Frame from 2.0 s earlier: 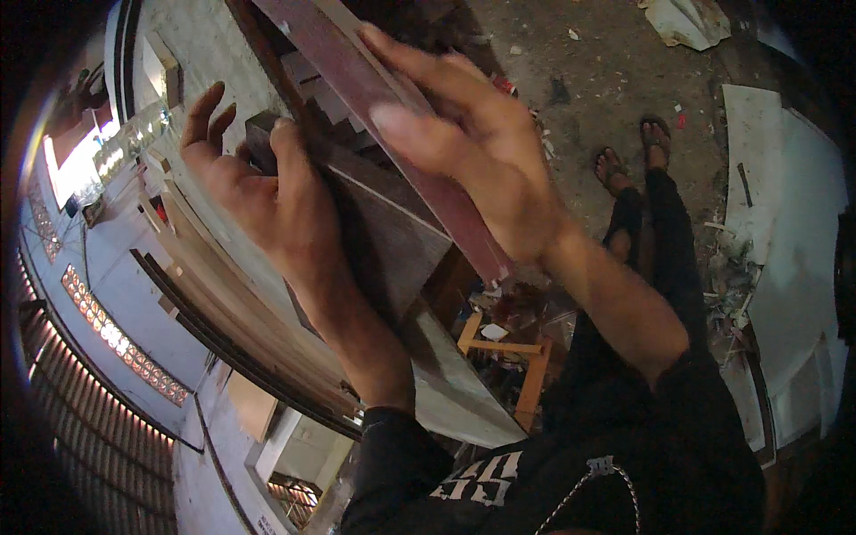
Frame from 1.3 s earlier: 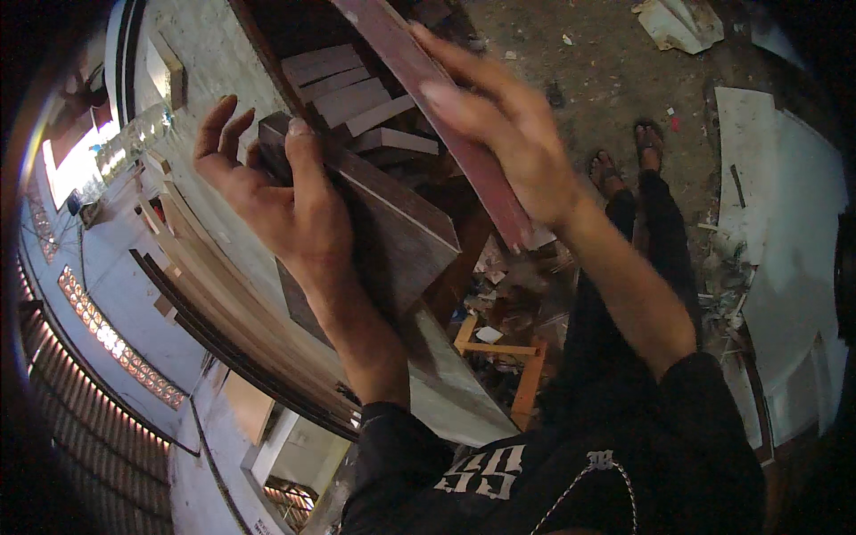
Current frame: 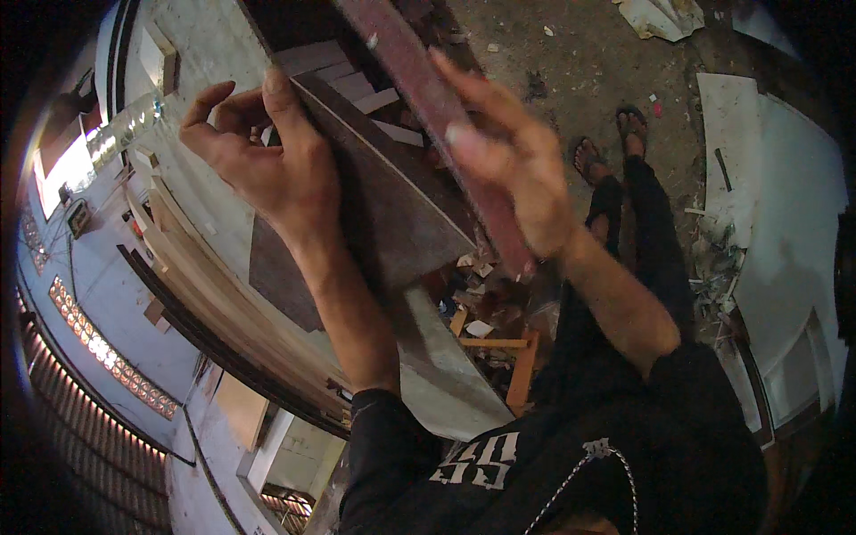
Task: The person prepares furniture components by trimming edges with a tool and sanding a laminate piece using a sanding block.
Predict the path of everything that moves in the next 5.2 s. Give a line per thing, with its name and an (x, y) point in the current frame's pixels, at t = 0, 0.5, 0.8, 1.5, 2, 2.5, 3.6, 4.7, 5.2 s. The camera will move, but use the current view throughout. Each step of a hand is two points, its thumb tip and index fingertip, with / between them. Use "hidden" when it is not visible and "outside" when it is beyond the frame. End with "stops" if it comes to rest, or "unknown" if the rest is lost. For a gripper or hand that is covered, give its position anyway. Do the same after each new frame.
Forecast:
long sanding block with reddish sandpaper: (435, 120) (408, 117) (447, 99) (760, 71) (142, 3) (138, 14) stops
dark brown laminate board: (374, 214) (370, 214) (363, 208) (238, 338) (242, 327) (368, 433) stops
small tape-wrapped trimming tool: hidden hidden hidden hidden (397, 360) (397, 360) (344, 342) hidden (718, 87)
left hand: (278, 71)/(230, 89) (279, 67)/(228, 85) (276, 67)/(228, 84) (358, 26)/(291, 19) (337, 73)/(301, 81) (459, 213)/(480, 233) (665, 203)/(659, 198) (609, 39)/(595, 56) (710, 248)/(703, 246)
right hand: (440, 117)/(425, 48) (419, 113)/(407, 49) (438, 89)/(426, 33) (752, 85)/(738, 42) unknown

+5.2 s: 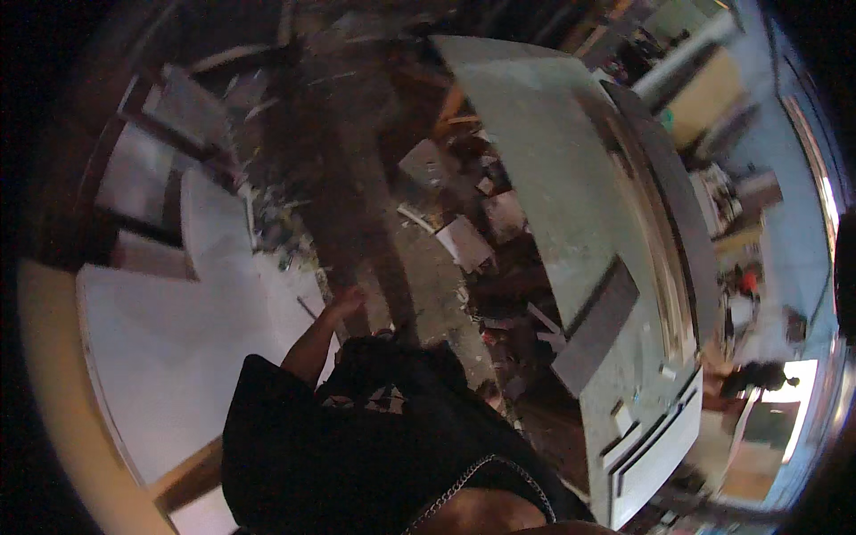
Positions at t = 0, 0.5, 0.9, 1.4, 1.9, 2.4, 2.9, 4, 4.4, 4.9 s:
small tape-wrapped trimming tool: (466, 408) (447, 166) (427, 4) (447, 38) (496, 47) (481, 50) (521, 53) hidden hidden hidden
slim blade case: hidden hidden hidden hidden (603, 1) (603, 1) (603, 1) (556, 19) stops
black blade case cap: hidden hidden hidden hidden outside outside outside (565, 12) (539, 47) (553, 33)
left hand: (367, 297)/(367, 293) (302, 282)/(301, 286) (294, 237)/(295, 245) (279, 122)/(277, 129) (380, 34)/(378, 37) (427, 45)/(424, 47) (564, 44)/(567, 48) (553, 24)/(554, 30) (544, 25)/(543, 29) (545, 24)/(546, 28)
right hand: (486, 382)/(489, 377) (462, 170)/(463, 166) (442, 17)/(431, 14) (446, 48)/(447, 47) (492, 55)/(491, 57) (478, 58)/(481, 60) (515, 60)/(523, 62) (559, 30)/(560, 32) (535, 60)/(535, 65) (546, 27)/(547, 30)

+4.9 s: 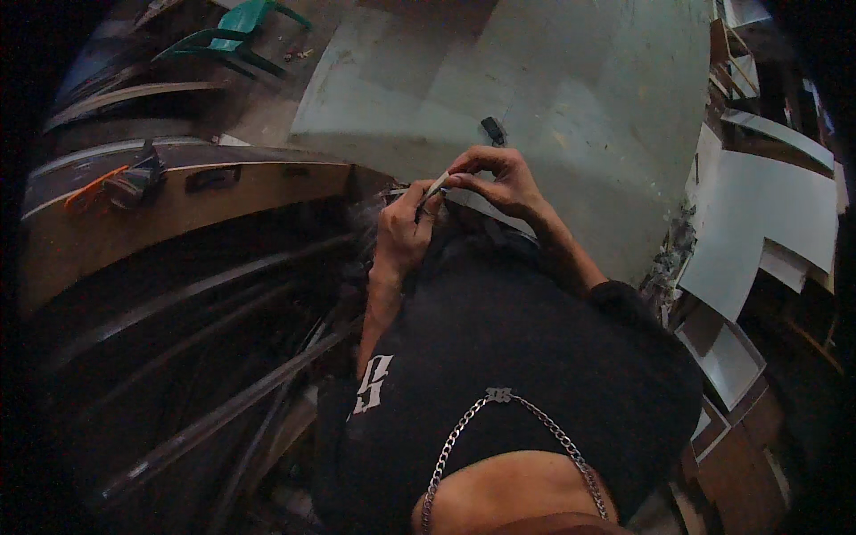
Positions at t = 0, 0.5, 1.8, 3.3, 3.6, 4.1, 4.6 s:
slim blade case: (432, 191) (454, 191) (422, 191) (332, 226) (301, 204) (146, 157) (139, 159)
black blade case cap: (492, 130) (492, 130) (492, 130) (334, 209) (292, 197) (130, 151) (126, 155)
thin cutter blade: hidden (480, 172) (552, 151) (585, 112) stops
left hand: (440, 195)/(440, 186) (457, 199)/(457, 193) (427, 192)/(430, 183) (346, 214)/(348, 195) (304, 203)/(311, 189) (149, 152)/(162, 145) (142, 161)/(146, 149)
right hand: (454, 182)/(452, 173) (483, 177)/(483, 159) (561, 134)/(567, 121) (359, 191)/(345, 181) (312, 190)/(291, 149) (535, 168)/(551, 151) (553, 155)/(564, 139)

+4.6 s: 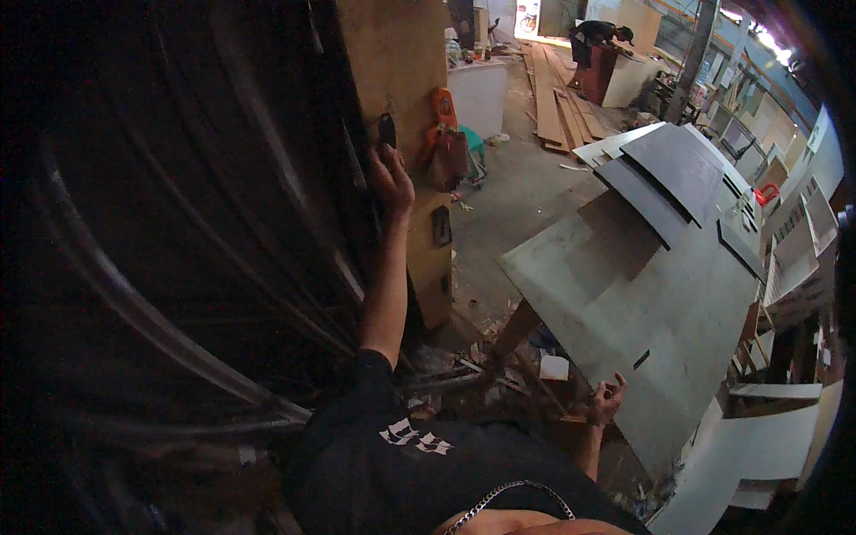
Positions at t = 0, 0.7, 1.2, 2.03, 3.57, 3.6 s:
small tape-wrapped trimming tool: (609, 392) (657, 395) (625, 402) (628, 412) hidden hidden
slim blade case: (388, 144) (353, 155) (373, 154) (341, 151) hidden hidden
black blade case cap: (387, 128) (347, 136) (369, 140) (331, 120) hidden hidden
thin cutter blade: (641, 360) (641, 360) (641, 360) (641, 360) (601, 329) (607, 323)
left hand: (387, 148)/(391, 146) (362, 153)/(358, 152) (375, 158)/(378, 159) (363, 172)/(361, 167) (588, 328)/(579, 324) (596, 330)/(588, 326)
right hand: (605, 383)/(618, 374) (656, 385)/(665, 376) (623, 394)/(632, 387) (625, 405)/(633, 400) (665, 504)/(663, 505) (668, 501)/(665, 502)

